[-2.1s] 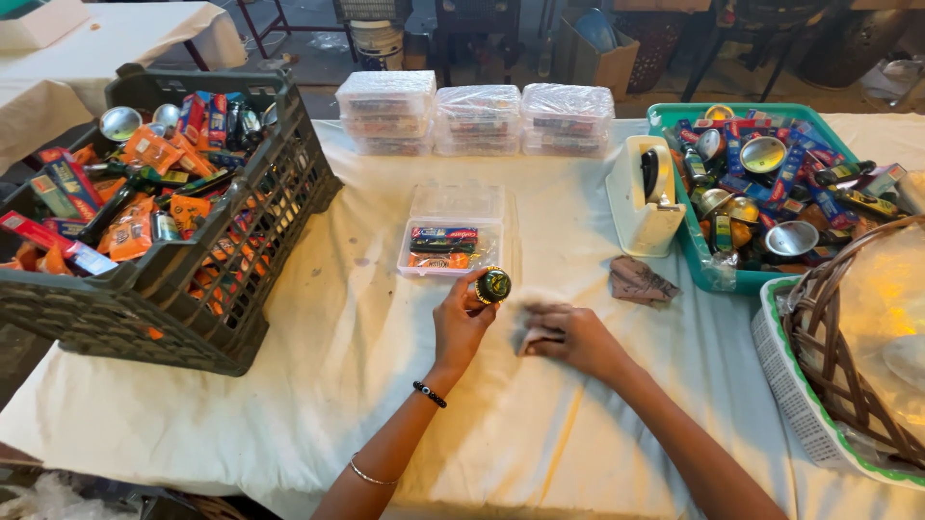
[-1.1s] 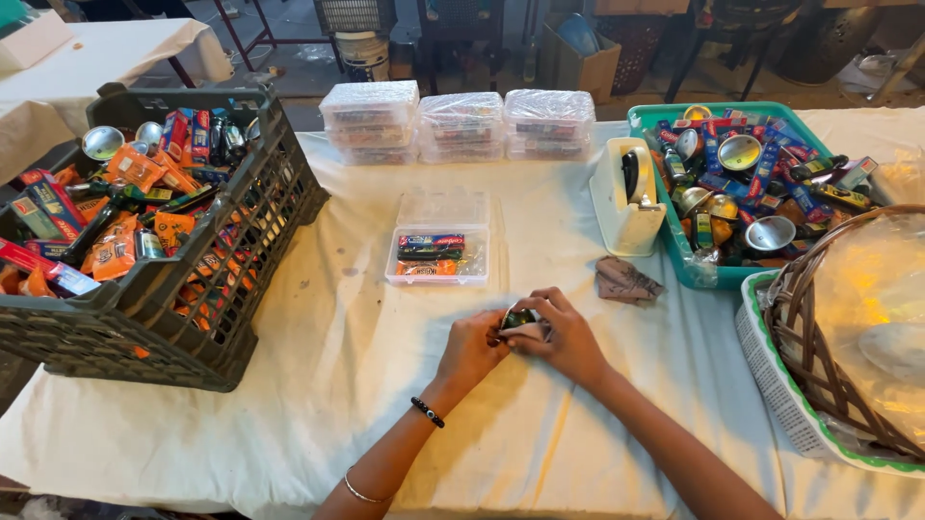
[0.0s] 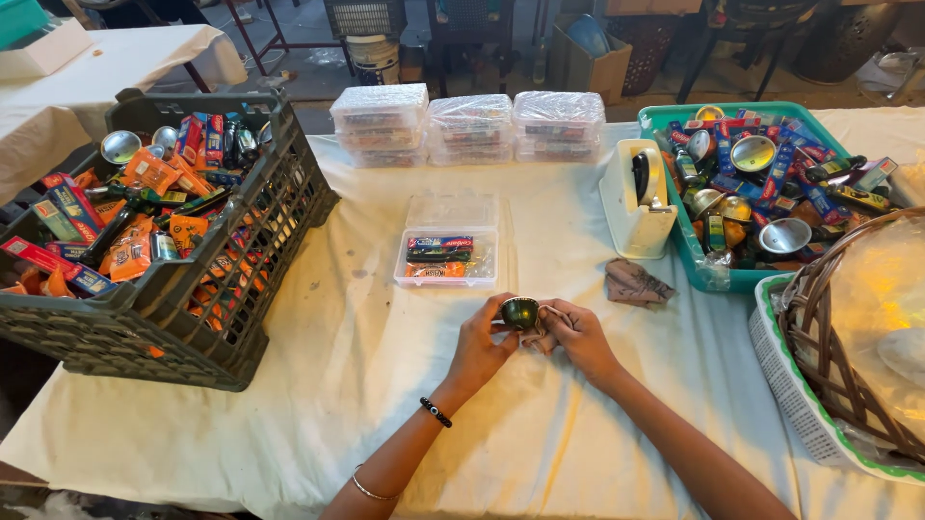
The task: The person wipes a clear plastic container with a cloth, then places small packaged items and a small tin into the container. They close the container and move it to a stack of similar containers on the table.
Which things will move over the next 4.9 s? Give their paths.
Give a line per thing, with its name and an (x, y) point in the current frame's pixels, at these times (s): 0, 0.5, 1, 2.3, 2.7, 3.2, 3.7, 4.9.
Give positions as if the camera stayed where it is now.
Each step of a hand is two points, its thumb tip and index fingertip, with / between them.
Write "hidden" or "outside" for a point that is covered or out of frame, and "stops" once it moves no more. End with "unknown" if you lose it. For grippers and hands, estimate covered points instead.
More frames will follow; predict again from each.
small round dark green tin: (519, 312) (515, 312) (511, 313) (518, 325) (521, 317) (521, 320) (513, 316) (480, 262)
small pinkish-brown wiping cloth: (542, 334) (510, 324) (526, 301) (519, 307) (525, 305) (527, 313) (525, 311) (527, 271)
left hand: (516, 332)/(514, 298) (528, 334)/(520, 330) (516, 325)/(523, 309) (514, 321)/(525, 309) (514, 324)/(522, 308) (517, 322)/(519, 310) (518, 323)/(513, 315) (509, 320)/(511, 305)
right hand: (543, 313)/(532, 312) (526, 351)/(515, 301) (539, 332)/(520, 306) (537, 325)/(528, 304) (540, 321)/(535, 301) (552, 332)/(534, 311) (543, 322)/(539, 303) (527, 251)/(525, 267)

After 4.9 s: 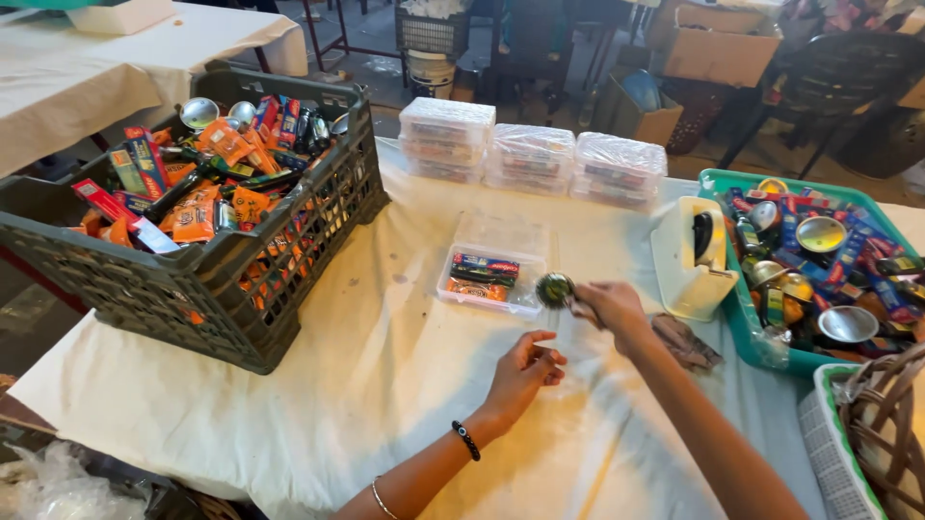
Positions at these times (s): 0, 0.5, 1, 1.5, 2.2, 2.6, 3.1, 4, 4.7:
small round dark green tin: (555, 290) (519, 295) (518, 299) (518, 299) (518, 299) hidden hidden hidden hidden
small pinkish-brown wiping cloth: (584, 308) (544, 305) (557, 308) (583, 365) stops
clear plastic container with hinged lid: (490, 280) (490, 280) (490, 280) (495, 279) (506, 295) (496, 291) (502, 304) (512, 310) (510, 304)
left hand: (551, 354)/(553, 338) (557, 369)/(567, 359) (560, 373)/(570, 362) (521, 347)/(504, 296) (534, 356)/(527, 321) (521, 337)/(531, 327) (471, 333)/(466, 286) (470, 329)/(472, 290) (488, 330)/(460, 277)
right hand: (577, 287)/(573, 302) (541, 288)/(535, 274) (554, 293)/(519, 291) (572, 297)/(587, 288) (605, 247)/(561, 243) (532, 282)/(527, 264) (525, 342)/(533, 284) (521, 349)/(543, 289) (532, 335)/(536, 297)

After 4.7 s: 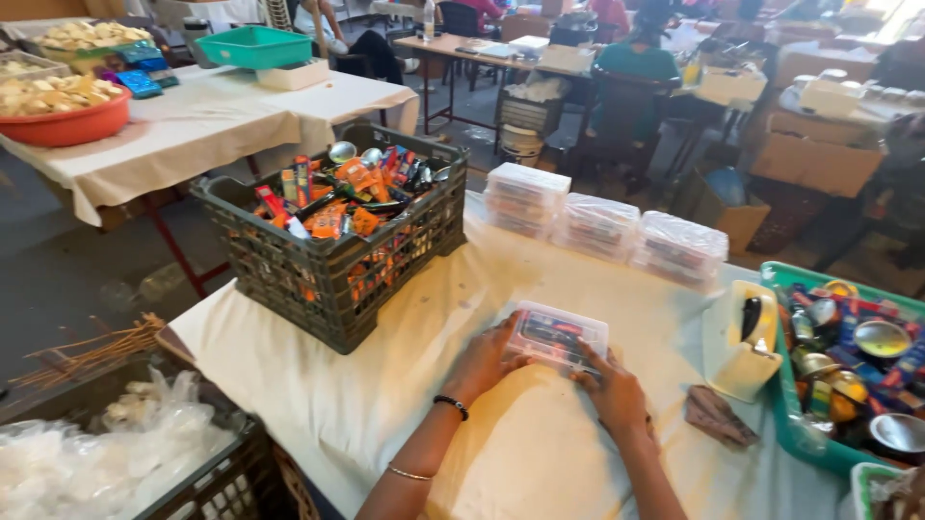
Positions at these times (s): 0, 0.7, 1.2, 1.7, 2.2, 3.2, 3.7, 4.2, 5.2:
clear plastic container with hinged lid: (555, 338) (532, 279) (501, 231) (497, 225) (491, 225) (497, 237) stops
left hand: (532, 359)/(514, 307) (548, 384)/(541, 351) (553, 399)/(549, 368) unknown
right hand: (573, 373)/(581, 339) (542, 310)/(556, 282) (511, 262)/(523, 243) (505, 257)/(517, 236) (504, 256)/(516, 235) (583, 419)/(584, 386) stops

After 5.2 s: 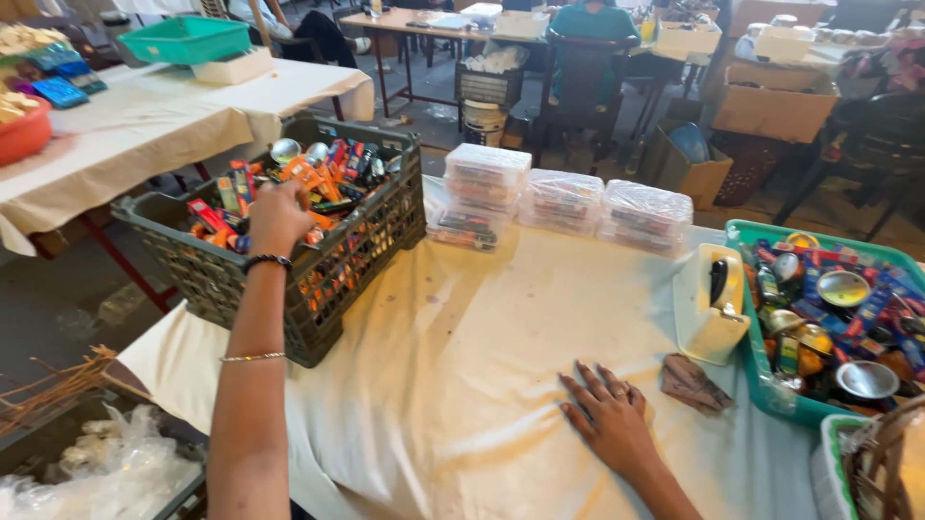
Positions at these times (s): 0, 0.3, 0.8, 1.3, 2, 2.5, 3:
small orange packet: hidden (322, 197) (365, 220) (397, 266) stops
dark green tube with yellow label: hidden (312, 160) (344, 174) (357, 197) (407, 346) stops
left hand: (307, 217)/(303, 204) (325, 180)/(304, 130) (351, 194)/(350, 149) (351, 201)/(355, 159) (324, 228)/(334, 212) (323, 235)/(326, 219) (317, 233)/(344, 224)

